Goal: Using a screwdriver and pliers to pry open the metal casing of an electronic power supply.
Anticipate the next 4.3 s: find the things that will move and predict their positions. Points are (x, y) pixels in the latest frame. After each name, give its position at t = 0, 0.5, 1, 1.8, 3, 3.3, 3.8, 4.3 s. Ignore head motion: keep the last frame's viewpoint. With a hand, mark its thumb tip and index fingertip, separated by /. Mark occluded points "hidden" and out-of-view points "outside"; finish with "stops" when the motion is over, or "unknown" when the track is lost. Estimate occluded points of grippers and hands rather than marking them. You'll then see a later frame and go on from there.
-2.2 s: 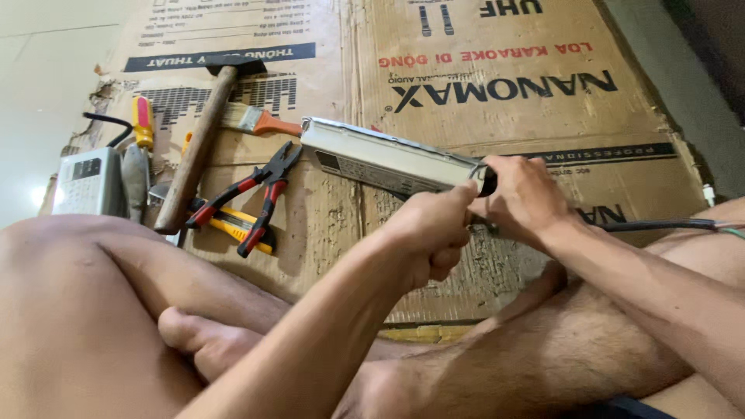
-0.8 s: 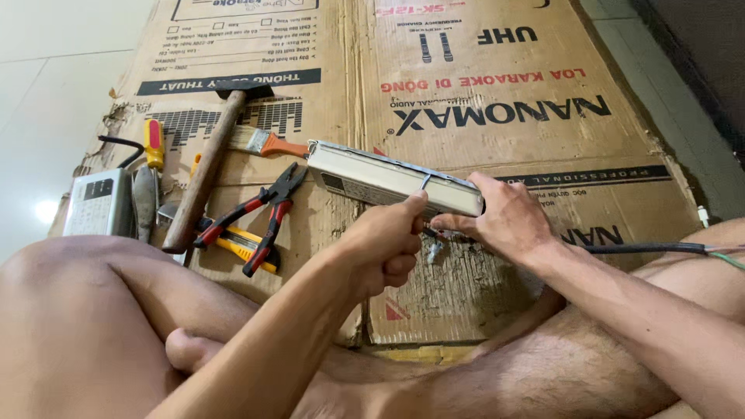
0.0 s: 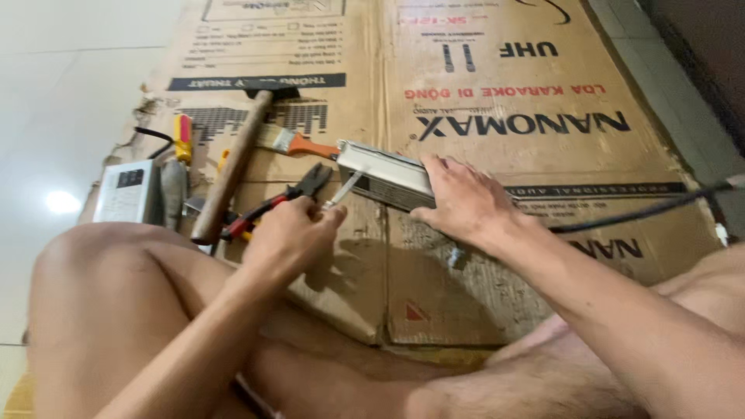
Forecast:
long metal power supply with black cables: (413, 185) (463, 215) (446, 220) (458, 238) (441, 250) (437, 254) (432, 256) (443, 249)
small screwdriver with amber handle: (327, 207) (399, 324) (400, 336) (348, 206) (357, 193) (346, 203) (352, 213) (373, 203)
left hand: (342, 212)/(326, 221) (325, 220)/(304, 217) (423, 313)/(398, 293) (358, 227)/(342, 221) (378, 198)/(365, 206) (352, 192)/(363, 207) (378, 215)/(365, 237) (370, 188)/(387, 203)
right hand: (415, 219)/(423, 173) (487, 201)/(439, 200) (421, 207)/(436, 183) (397, 202)/(428, 180) (387, 212)/(402, 179) (377, 224)/(404, 176) (379, 219)/(403, 177) (396, 211)/(408, 181)

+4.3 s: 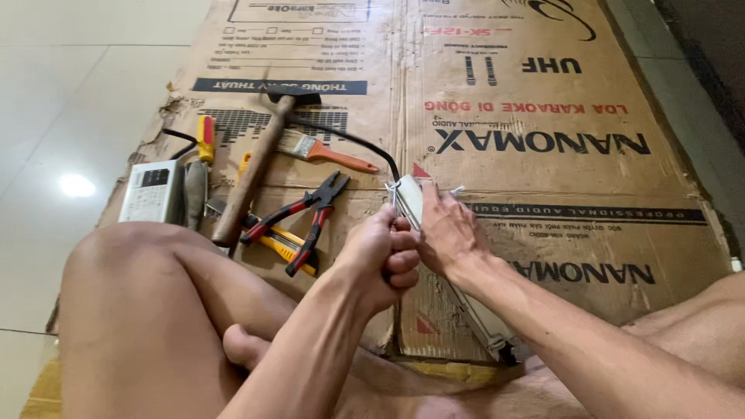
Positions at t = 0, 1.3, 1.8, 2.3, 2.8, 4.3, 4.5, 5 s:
left hand: (386, 206)/(403, 224) (397, 212)/(403, 252) (398, 201)/(405, 240) (395, 193)/(405, 214) (395, 212)/(397, 247) (387, 199)/(397, 225) (410, 214)/(398, 245) (396, 196)/(411, 227)

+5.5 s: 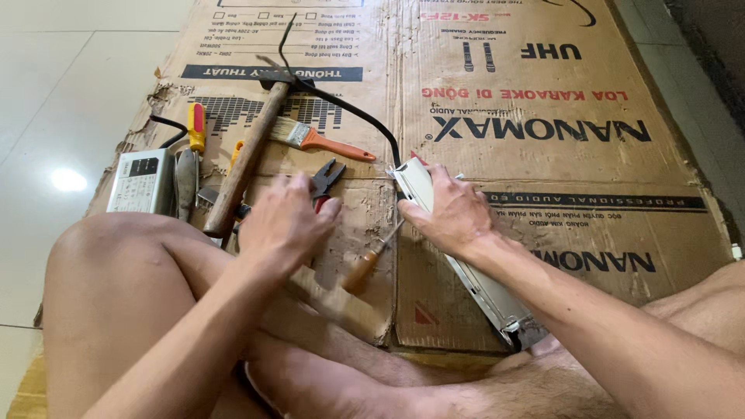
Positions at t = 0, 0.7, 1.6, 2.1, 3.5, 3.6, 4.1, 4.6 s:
long metal power supply with black cables: (462, 250) (456, 255) (449, 258) (455, 253) (463, 250) stops
pliers with red and black handles: (307, 194) (317, 189) (330, 205) (336, 195) (343, 180) (340, 178) (343, 172) (338, 172)
left hand: (335, 201)/(312, 193) (305, 209)/(306, 187) (319, 218)/(321, 202) (328, 193)/(326, 191) (342, 187)/(335, 182) (343, 188)/(331, 181) (330, 181)/(334, 168) (332, 170)/(325, 173)

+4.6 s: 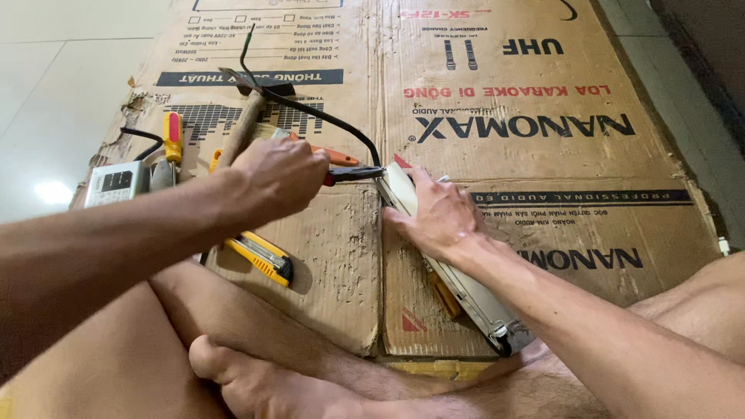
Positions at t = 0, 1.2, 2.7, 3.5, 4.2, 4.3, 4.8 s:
long metal power supply with black cables: (449, 255) (445, 251) (487, 230) (483, 239) (471, 237) (473, 239) (465, 244)
small screwdriver with amber handle: (433, 276) (433, 276) (433, 276) (408, 275) (367, 216) (370, 215) (373, 223)
pliers with red and black handles: (317, 177) (314, 169) (285, 217) (287, 223) stops
left hand: (311, 174)/(305, 177) (318, 173)/(307, 170) (300, 216)/(275, 196) (417, 277)/(398, 292) (378, 218)/(369, 228) (375, 218)/(371, 222) (365, 243)/(364, 233)
right hand: (383, 207)/(410, 176) (380, 210)/(403, 179) (459, 176)/(485, 161) (440, 228)/(453, 190) (415, 228)/(445, 210) (420, 236)/(447, 207) (413, 233)/(442, 197)

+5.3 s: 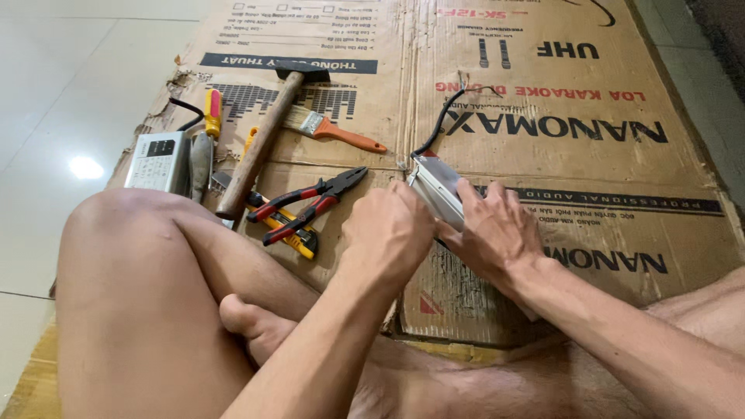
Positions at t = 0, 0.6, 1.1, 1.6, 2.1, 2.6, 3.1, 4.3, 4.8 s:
long metal power supply with black cables: (476, 233) (480, 232) (477, 236) (470, 235) (473, 234) (472, 230) (493, 223) (480, 227) (485, 225)
small screwdriver with amber handle: (402, 196) (406, 195) (399, 198) (398, 202) (404, 198) (402, 194) (411, 180) (419, 185) (403, 179)
left hand: (413, 202)/(399, 216) (413, 192)/(422, 233) (398, 210)/(389, 198) (402, 204)/(409, 232) (408, 191)/(416, 209) (405, 188)/(415, 211) (422, 177)/(421, 209) (432, 186)/(440, 212) (425, 171)/(409, 208)
right hand: (421, 222)/(463, 202) (429, 216)/(466, 201) (428, 218)/(463, 182) (423, 218)/(461, 180) (428, 216)/(461, 176) (428, 211)/(460, 174) (443, 197)/(462, 174) (439, 205)/(464, 171) (434, 196)/(466, 172)

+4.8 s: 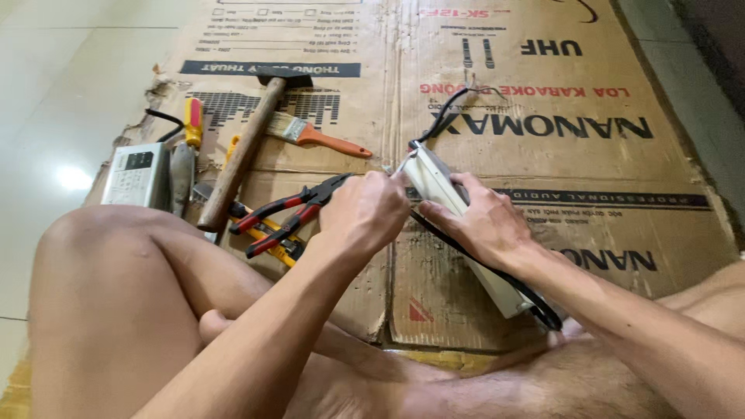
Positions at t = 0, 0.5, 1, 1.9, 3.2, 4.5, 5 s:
small screwdriver with amber handle: (388, 184) (392, 182) (399, 184) (394, 181) (372, 248) stops
pliers with red and black handles: (300, 208) (300, 208) (300, 208) (300, 208) (300, 208) (341, 192) (345, 191)
left hand: (406, 177)/(393, 214) (401, 189)/(382, 217) (403, 170)/(413, 196) (404, 177)/(400, 225) (376, 209)/(361, 227) (346, 200)/(331, 193) (351, 196)/(336, 190)

